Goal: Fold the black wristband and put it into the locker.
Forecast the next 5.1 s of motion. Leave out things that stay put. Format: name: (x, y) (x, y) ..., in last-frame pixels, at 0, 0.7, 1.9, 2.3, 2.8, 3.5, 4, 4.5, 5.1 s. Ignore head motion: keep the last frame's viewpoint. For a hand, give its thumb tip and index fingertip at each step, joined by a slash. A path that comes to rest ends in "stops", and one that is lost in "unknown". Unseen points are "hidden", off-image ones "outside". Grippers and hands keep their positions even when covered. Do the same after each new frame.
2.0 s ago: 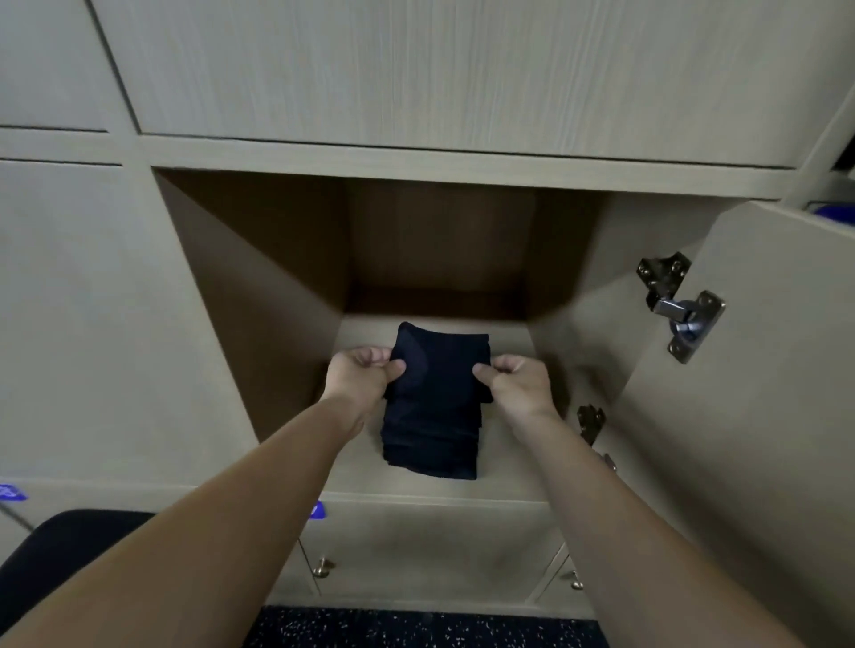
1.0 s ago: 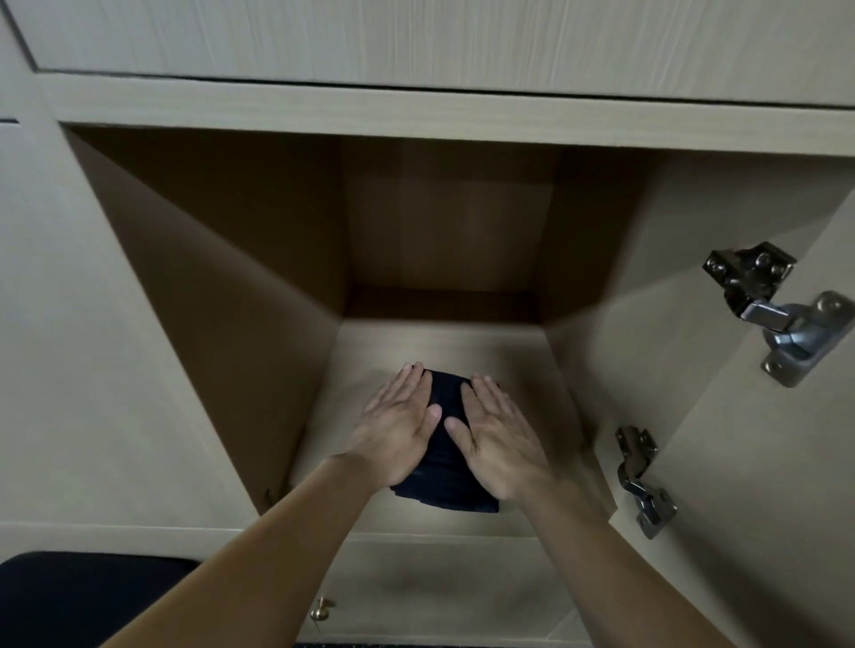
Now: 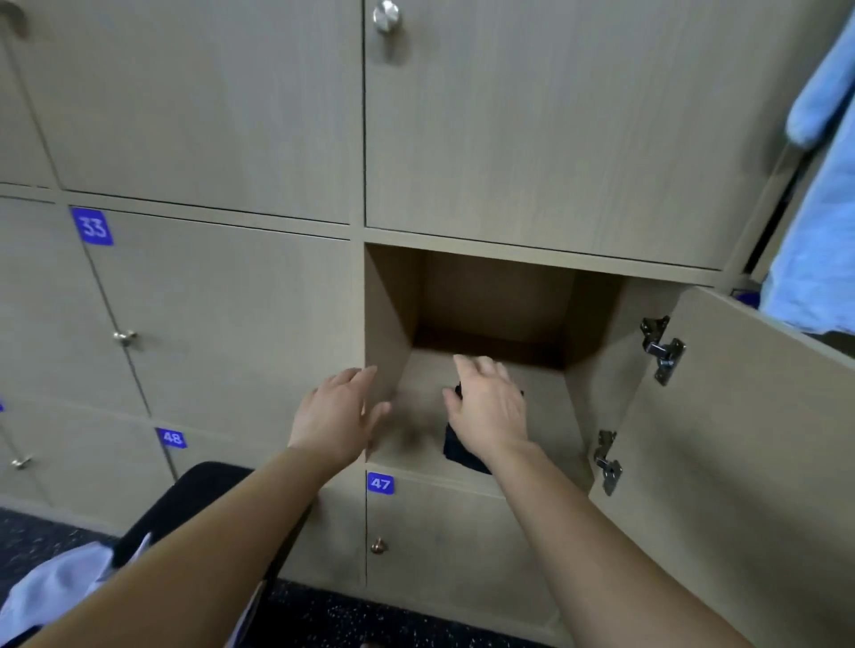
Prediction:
black wristband: hidden outside outside outside outside (84, 387) (127, 375) (184, 433) (286, 433)
left hand: (387, 394)/(374, 359) outside outside outside outside (18, 335)/(0, 365) (57, 296)/(50, 324) (170, 352)/(150, 361) (248, 392)/(264, 422)
right hand: (445, 380)/(457, 345) (94, 613)/(127, 563) outside outside (58, 362)/(79, 371) (166, 311)/(195, 342) (196, 283)/(234, 317) (188, 359)/(216, 327) (323, 384)/(327, 408)

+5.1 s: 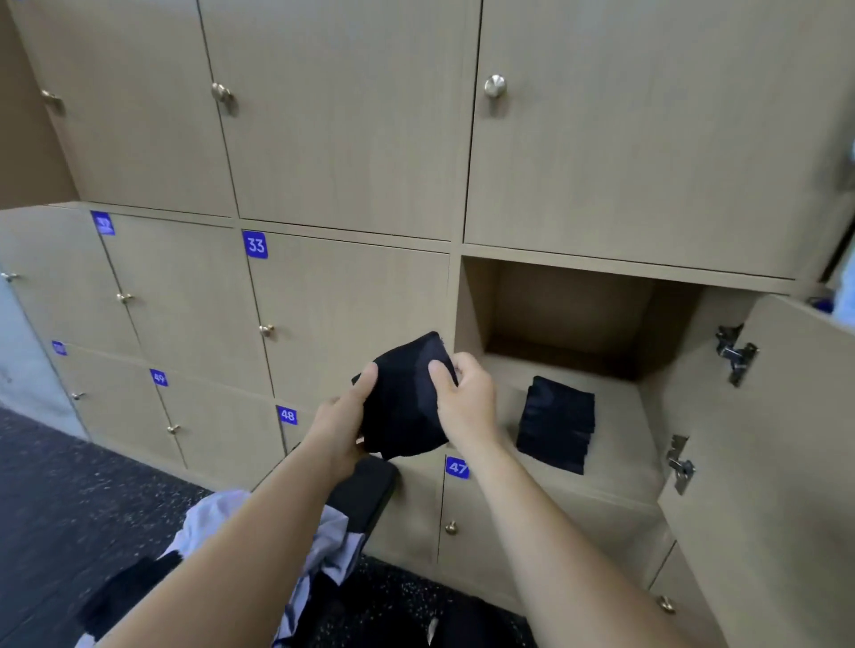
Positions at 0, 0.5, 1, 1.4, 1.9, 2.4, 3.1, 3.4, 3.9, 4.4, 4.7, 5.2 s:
black wristband: (405, 398) (500, 425) (545, 416) (570, 381) (562, 398) (558, 404) stops
black wristband: hidden hidden hidden hidden hidden hidden hidden hidden hidden (189, 623) (189, 623) (165, 635)
left hand: (380, 365)/(385, 391) (463, 379)/(464, 394) (523, 398)/(518, 414) (549, 367)/(554, 370) (541, 382)/(544, 378) (559, 395)/(553, 378) (540, 390)/(535, 367) (503, 373)/(497, 339) (361, 411)/(348, 365) (127, 543)/(117, 492) (85, 616)/(74, 578) (129, 610)/(94, 606)
right hand: (435, 362)/(437, 381) (538, 394)/(540, 414) (575, 403)/(580, 423) (596, 385)/(596, 380) (586, 399)/(589, 392) (562, 396)/(574, 384) (563, 391)/(575, 380) (555, 369)/(571, 340) (416, 392)/(427, 358) (231, 526)/(248, 494) (193, 570)/(206, 549) (157, 583)/(183, 571)

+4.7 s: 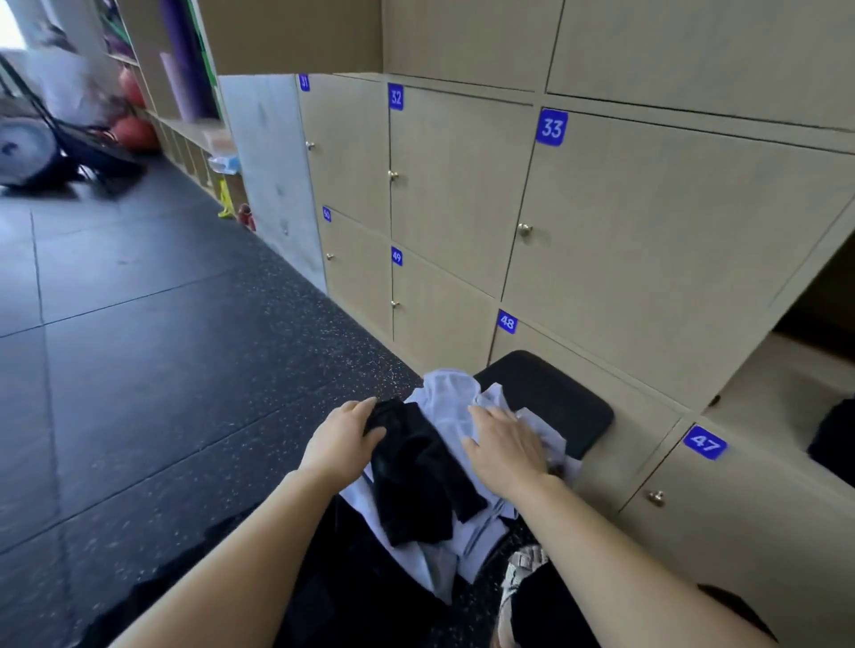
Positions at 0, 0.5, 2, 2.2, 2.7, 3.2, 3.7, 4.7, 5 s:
black wristband: (430, 461) (410, 464) (771, 130) outside (821, 174) (777, 232) (760, 279) (821, 363) outside
left hand: (381, 425)/(372, 393) (391, 434)/(364, 418) (728, 131)/(765, 12) (794, 32)/outside (747, 85)/(814, 35) (715, 156)/(755, 135) (797, 182)/(754, 210) (832, 291)/(769, 322) (846, 328)/(794, 362)
right hand: (467, 428)/(472, 415) (416, 423)/(430, 422) outside outside outside outside/(824, 148) (837, 182)/(797, 224) outside outside

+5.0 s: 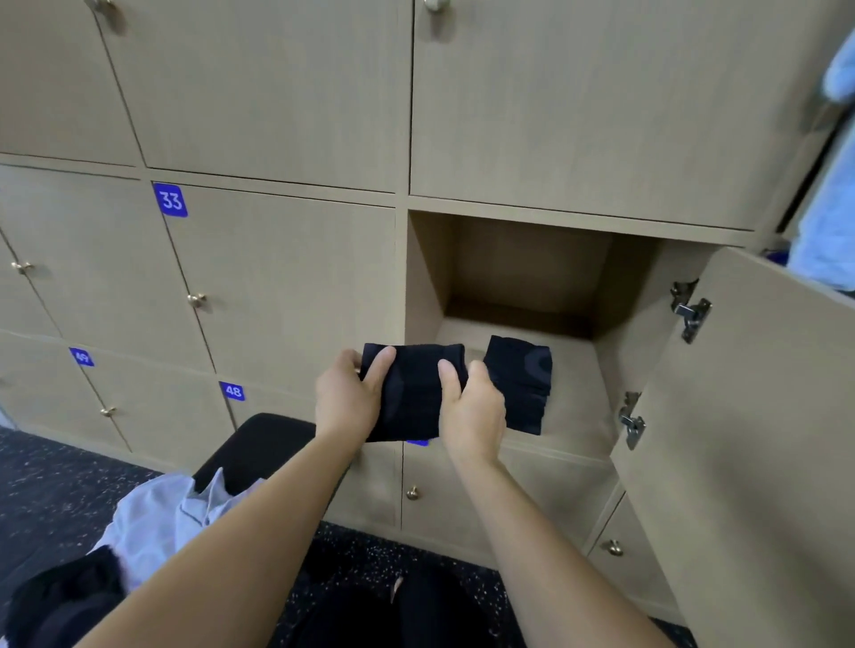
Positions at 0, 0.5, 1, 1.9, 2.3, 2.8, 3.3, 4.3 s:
black wristband: (414, 393) (494, 397) (520, 345) (518, 360) stops
left hand: (386, 344)/(371, 378) (464, 390)/(465, 401) (492, 336)/(499, 335) (513, 357)/(506, 338) (510, 356)/(502, 338) (466, 332)/(454, 297) (293, 400)/(274, 359) (6, 647)/outside
right hand: (449, 356)/(460, 378) (524, 405)/(528, 420) (546, 345)/(549, 343) (520, 360)/(535, 346) (520, 359)/(533, 348) (517, 331)/(529, 314) (353, 384)/(365, 370) (89, 590)/(108, 589)

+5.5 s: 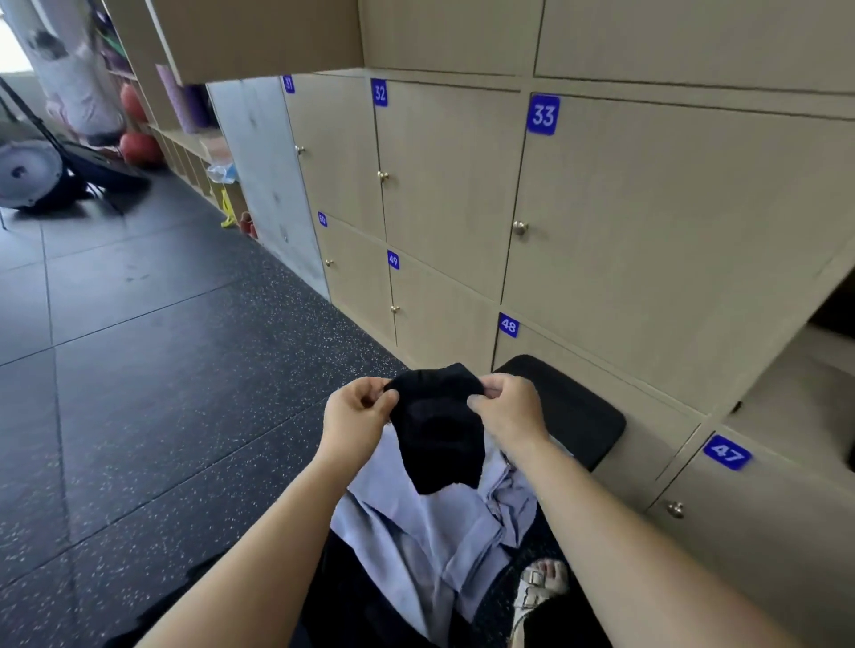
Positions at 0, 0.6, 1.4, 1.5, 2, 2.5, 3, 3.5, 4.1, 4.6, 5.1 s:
black wristband: (438, 428) (638, 290) (806, 241) (824, 230) outside outside outside outside outside outside outside
left hand: (390, 397)/(396, 400) (562, 163)/(538, 218) (702, 158)/(710, 181) (719, 138)/(719, 183) (780, 81)/(729, 168) (784, 127)/(802, 144) (799, 119)/(800, 159) outside/(790, 276) outside outside outside
right hand: (473, 402)/(462, 387) (680, 207)/(694, 218) (842, 178)/(845, 173) (854, 161)/(852, 180) outside outside outside outside outside outside outside

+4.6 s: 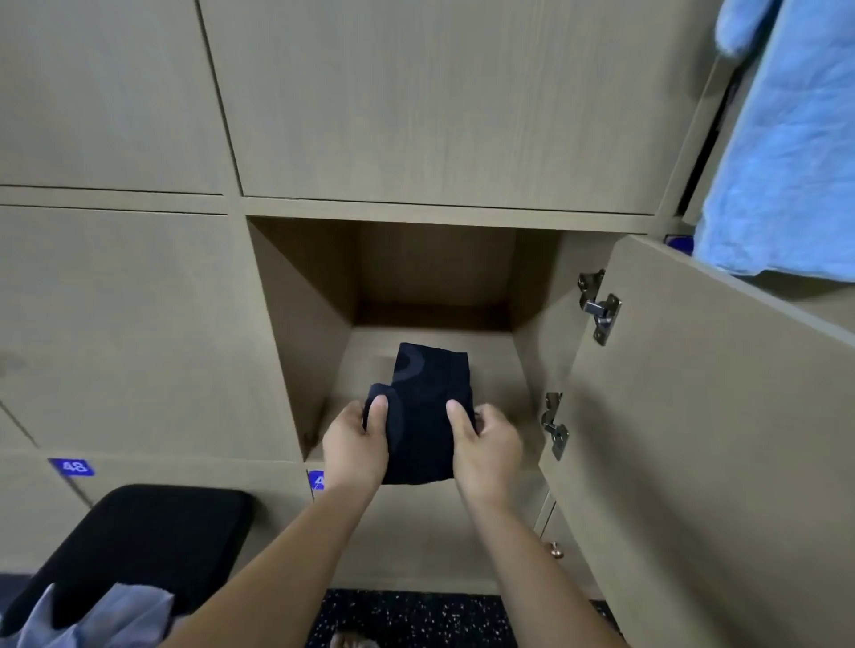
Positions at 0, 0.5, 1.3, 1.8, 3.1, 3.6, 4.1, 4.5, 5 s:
black wristband: (418, 433) (433, 340) (437, 370) (427, 385) (427, 385) (432, 380) (471, 354) (494, 344) (488, 340)
stack of folded black wristbands: (428, 419) (428, 419) (428, 419) (428, 419) (428, 419) (425, 423) (466, 391) (490, 381) (484, 379)
left hand: (374, 394)/(376, 429) (404, 333)/(407, 327) (417, 336)/(411, 318) (427, 360)/(415, 348) (414, 449)/(370, 387) (434, 446)/(401, 390) (474, 407)/(443, 362) (495, 393)/(462, 350) (473, 411)/(452, 376)
right hand: (454, 398)/(457, 421) (460, 331)/(463, 344) (457, 338)/(464, 328) (434, 370)/(447, 353) (412, 411)/(418, 347) (437, 406)/(428, 358) (485, 376)/(467, 332) (511, 370)/(490, 324) (499, 365)/(496, 322)

